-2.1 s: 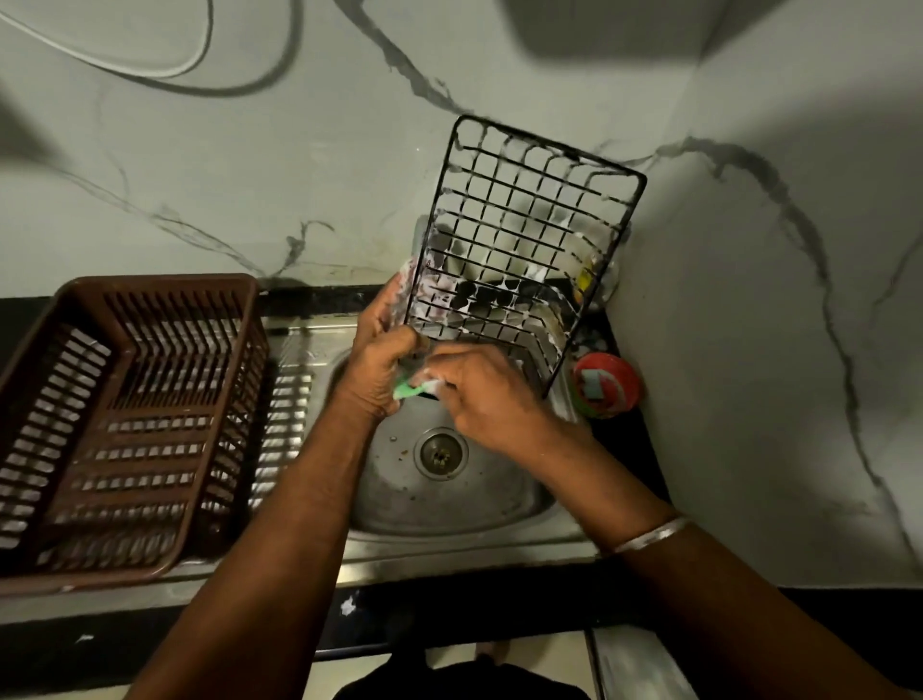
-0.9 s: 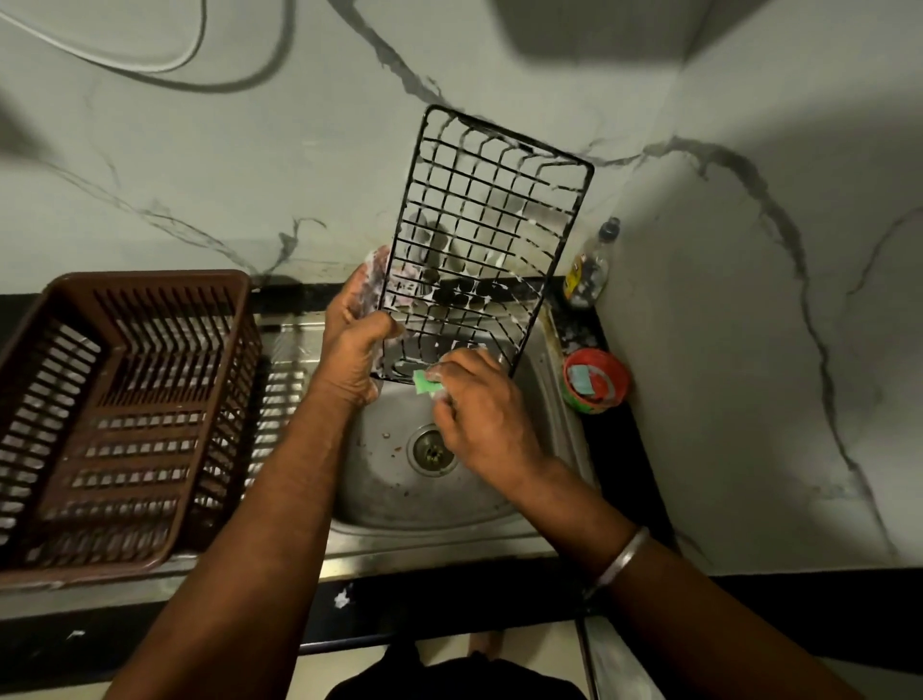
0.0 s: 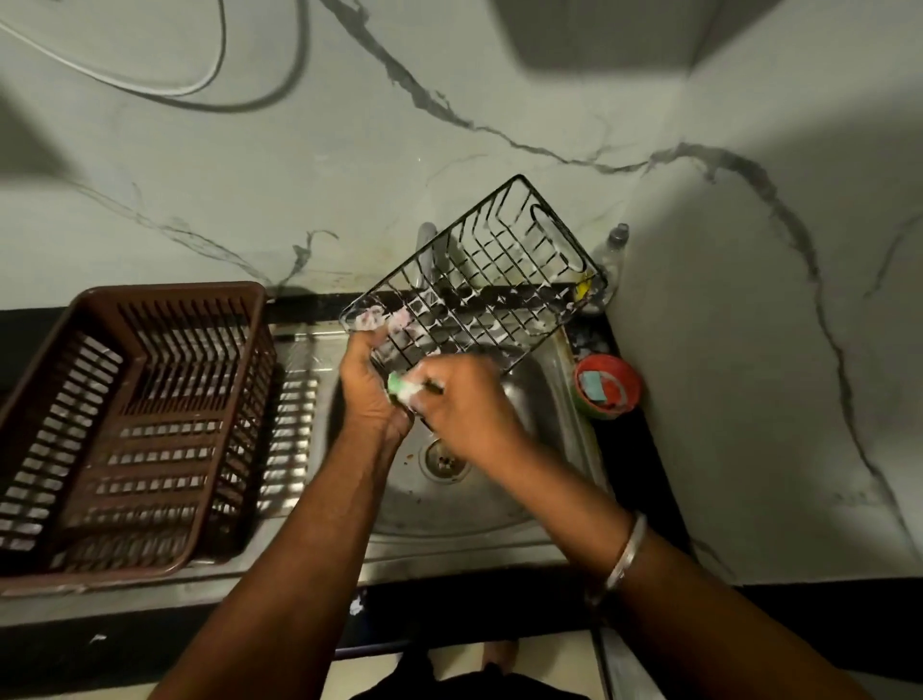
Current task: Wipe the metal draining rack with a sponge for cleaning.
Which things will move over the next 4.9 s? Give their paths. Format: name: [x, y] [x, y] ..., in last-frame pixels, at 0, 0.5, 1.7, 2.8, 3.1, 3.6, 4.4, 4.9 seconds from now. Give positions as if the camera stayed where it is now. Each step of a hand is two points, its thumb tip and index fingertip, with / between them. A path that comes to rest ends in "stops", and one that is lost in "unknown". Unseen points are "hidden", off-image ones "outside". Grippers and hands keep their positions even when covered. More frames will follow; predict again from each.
black wire draining rack: [480, 294] [493, 297] [496, 297] [498, 295] [514, 306] [510, 302] [501, 300] [493, 300]
green soapy sponge: [404, 387] [424, 370] [433, 413] [443, 407] [447, 388] [457, 404] [449, 400] [450, 396]
left hand: [392, 329]/[403, 326] [392, 315]/[414, 317] [388, 311]/[406, 306] [400, 300]/[395, 291] [417, 301]/[416, 306] [413, 304]/[410, 293] [412, 293]/[384, 278] [401, 289]/[383, 270]
right hand: [415, 392]/[411, 382] [426, 367]/[419, 360] [426, 397]/[418, 381] [465, 400]/[428, 394] [456, 388]/[436, 387] [458, 405]/[434, 408] [470, 397]/[445, 396] [467, 396]/[449, 395]

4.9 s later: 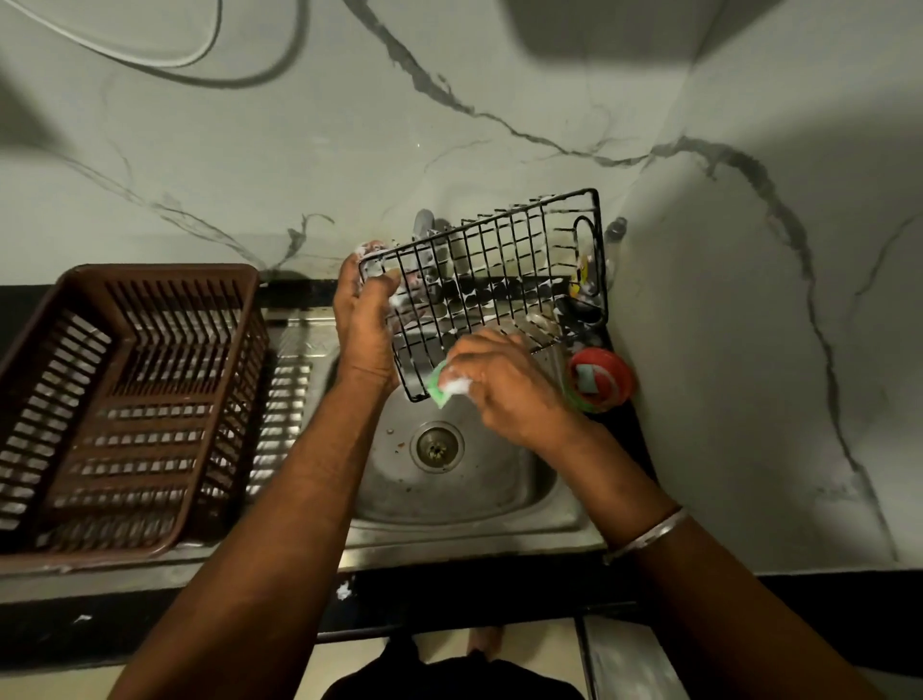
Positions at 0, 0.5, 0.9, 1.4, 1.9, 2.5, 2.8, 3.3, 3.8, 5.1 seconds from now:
black wire draining rack: [490, 289] [494, 312] [496, 311] [492, 302] [477, 303] [463, 299] [452, 290] [451, 286] [470, 265] [446, 247]
green soapy sponge: [444, 384] [448, 380] [434, 365] [420, 345] [401, 355] [428, 373] [443, 381] [454, 378] [437, 361] [441, 337]
left hand: [398, 275]/[380, 255] [429, 252]/[409, 249] [427, 290]/[402, 236] [422, 289]/[407, 302] [399, 302]/[399, 300] [375, 304]/[381, 278] [366, 300]/[371, 279] [363, 298]/[371, 274] [432, 283]/[398, 254] [419, 278]/[431, 277]
right hand: [461, 385]/[444, 383] [479, 388]/[468, 381] [453, 371]/[447, 373] [433, 353]/[429, 353] [433, 368]/[408, 347] [465, 397]/[444, 376] [475, 396]/[457, 380] [477, 399]/[464, 380] [448, 373]/[449, 368] [449, 349]/[443, 340]

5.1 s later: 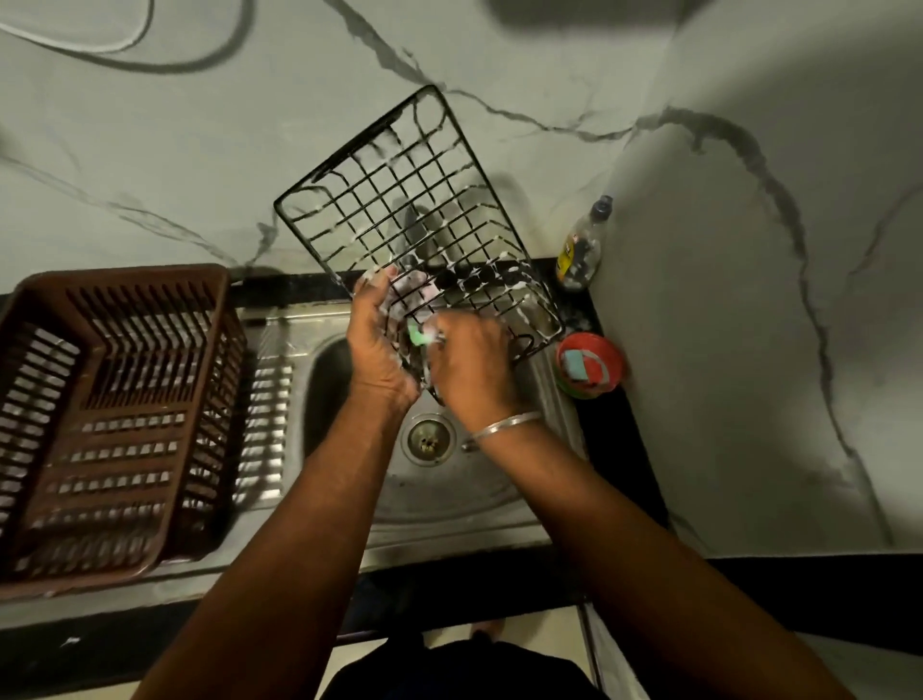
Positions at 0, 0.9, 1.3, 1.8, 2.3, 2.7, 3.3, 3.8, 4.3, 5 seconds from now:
black wire draining rack: [423, 238] [415, 234] [415, 232] [422, 232] [431, 242] [440, 259] [473, 241] [468, 279] [464, 277] [469, 292]
green soapy sponge: [423, 333] [432, 357] [424, 394] [461, 365] [459, 372] [476, 372] [453, 353] [434, 366] [425, 387] [445, 375]
left hand: [394, 273]/[409, 270] [384, 267]/[395, 265] [387, 258]/[392, 259] [390, 258]/[391, 256] [399, 246]/[367, 253] [404, 267]/[362, 258] [392, 232]/[384, 237] [396, 269]/[365, 263] [390, 252]/[353, 248] [387, 262]/[380, 258]
right hand: [432, 345]/[426, 336] [450, 362]/[438, 351] [445, 398]/[433, 387] [470, 373]/[458, 370] [475, 387]/[462, 372] [492, 389]/[478, 369] [461, 374]/[459, 355] [438, 355]/[434, 355] [459, 394]/[432, 378] [479, 391]/[460, 374]

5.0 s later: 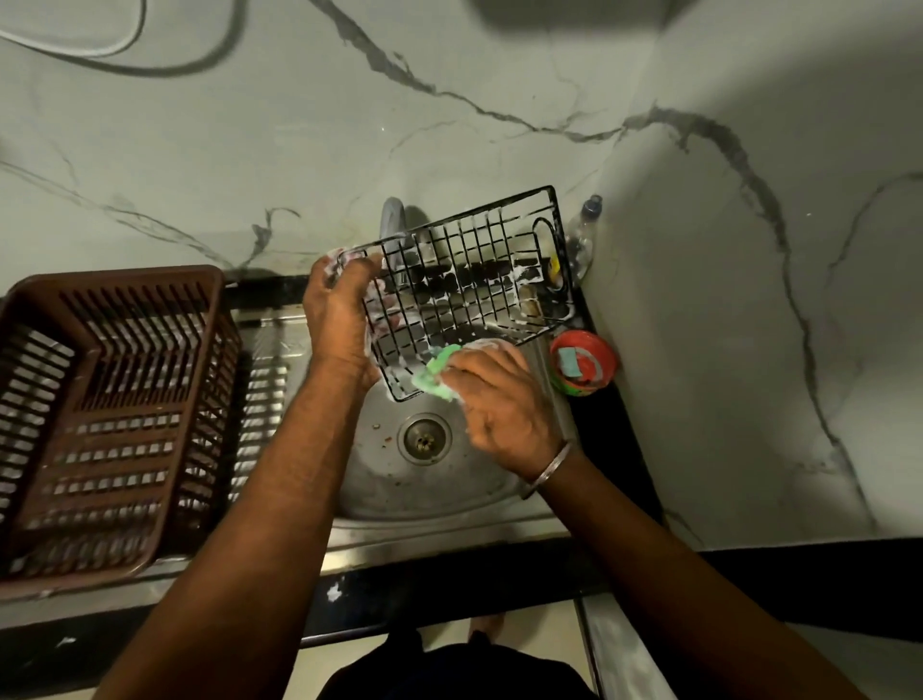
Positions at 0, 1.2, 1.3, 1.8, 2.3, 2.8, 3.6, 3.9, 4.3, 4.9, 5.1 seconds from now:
black wire draining rack: [459, 290] [458, 285] [462, 273] [429, 255] [417, 245] [426, 258] [437, 271] [433, 272] [454, 275] [473, 314] [454, 347]
green soapy sponge: [437, 372] [464, 347] [459, 334] [421, 369] [418, 365] [442, 388] [466, 401] [480, 393] [515, 320] [490, 273] [453, 273]
left hand: [378, 261]/[371, 257] [352, 243]/[360, 241] [374, 247]/[343, 243] [379, 250]/[338, 255] [353, 247]/[336, 261] [358, 246]/[334, 265] [367, 236]/[342, 241] [365, 230]/[365, 249] [404, 216]/[418, 255] [445, 223]/[441, 285] [398, 247]/[418, 298]
right hand: [470, 387]/[451, 371] [480, 363]/[470, 341] [477, 356]/[464, 331] [446, 379]/[427, 364] [447, 372]/[429, 350] [465, 403]/[441, 382] [500, 415]/[484, 394] [502, 412]/[482, 384] [536, 302]/[519, 306] [495, 267]/[489, 261] [481, 283]/[470, 271]

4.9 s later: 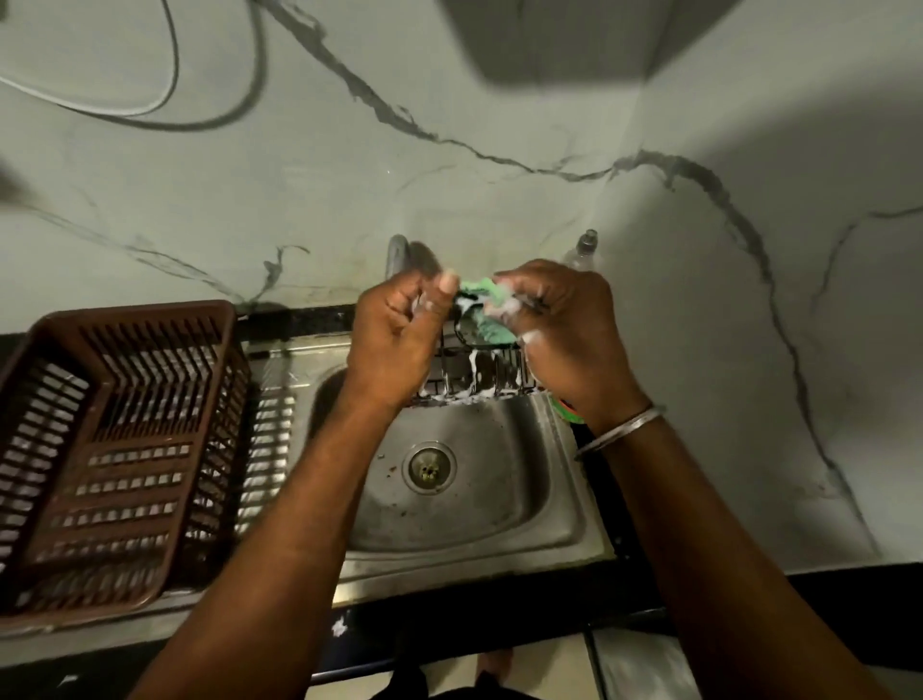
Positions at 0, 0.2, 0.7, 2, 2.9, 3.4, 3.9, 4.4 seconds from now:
black wire draining rack: [473, 346] [455, 378] [453, 386] [454, 383] [435, 385] [440, 387] [448, 393] [482, 400]
green soapy sponge: [489, 307] [454, 308] [459, 313] [510, 344] [464, 346] [486, 318] [482, 312] [425, 364]
left hand: [446, 263]/[443, 320] [402, 285]/[421, 332] [396, 299]/[414, 336] [405, 310]/[389, 345] [380, 321]/[363, 361] [380, 327]/[363, 366] [378, 336]/[368, 365] [401, 345]/[412, 359]
right hand: [493, 302]/[487, 297] [480, 317]/[470, 306] [479, 319]/[469, 313] [517, 348]/[528, 340] [486, 357]/[472, 342] [494, 333]/[483, 322] [478, 309]/[485, 315] [448, 370]/[435, 359]

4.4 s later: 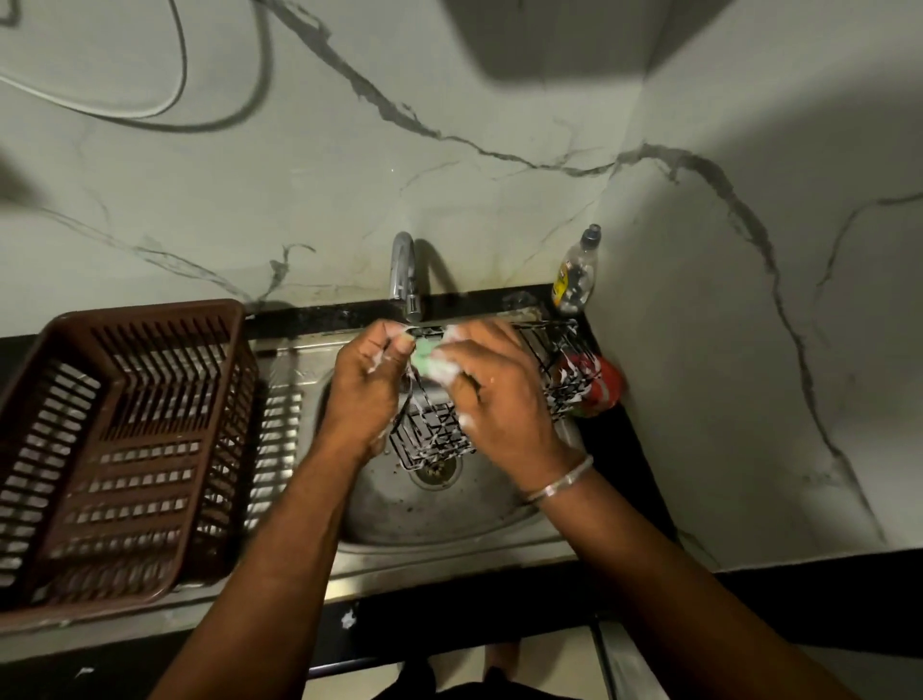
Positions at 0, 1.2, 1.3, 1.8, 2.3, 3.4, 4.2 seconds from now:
black wire draining rack: [487, 393] [487, 393] [488, 389] [478, 381] [490, 384] [473, 374] [485, 370]
green soapy sponge: [431, 358] [429, 356] [432, 355] [423, 394] [407, 341] [468, 345] [478, 322]
left hand: [407, 339]/[418, 352] [406, 335]/[418, 346] [402, 329]/[411, 343] [398, 321]/[386, 351] [384, 314]/[408, 345] [384, 312]/[372, 346] [395, 315]/[383, 349]
right hand: [454, 363]/[441, 353] [452, 367]/[436, 350] [451, 365]/[434, 356] [455, 386]/[430, 379] [427, 354]/[412, 340] [495, 348]/[475, 331] [485, 334]/[475, 312]

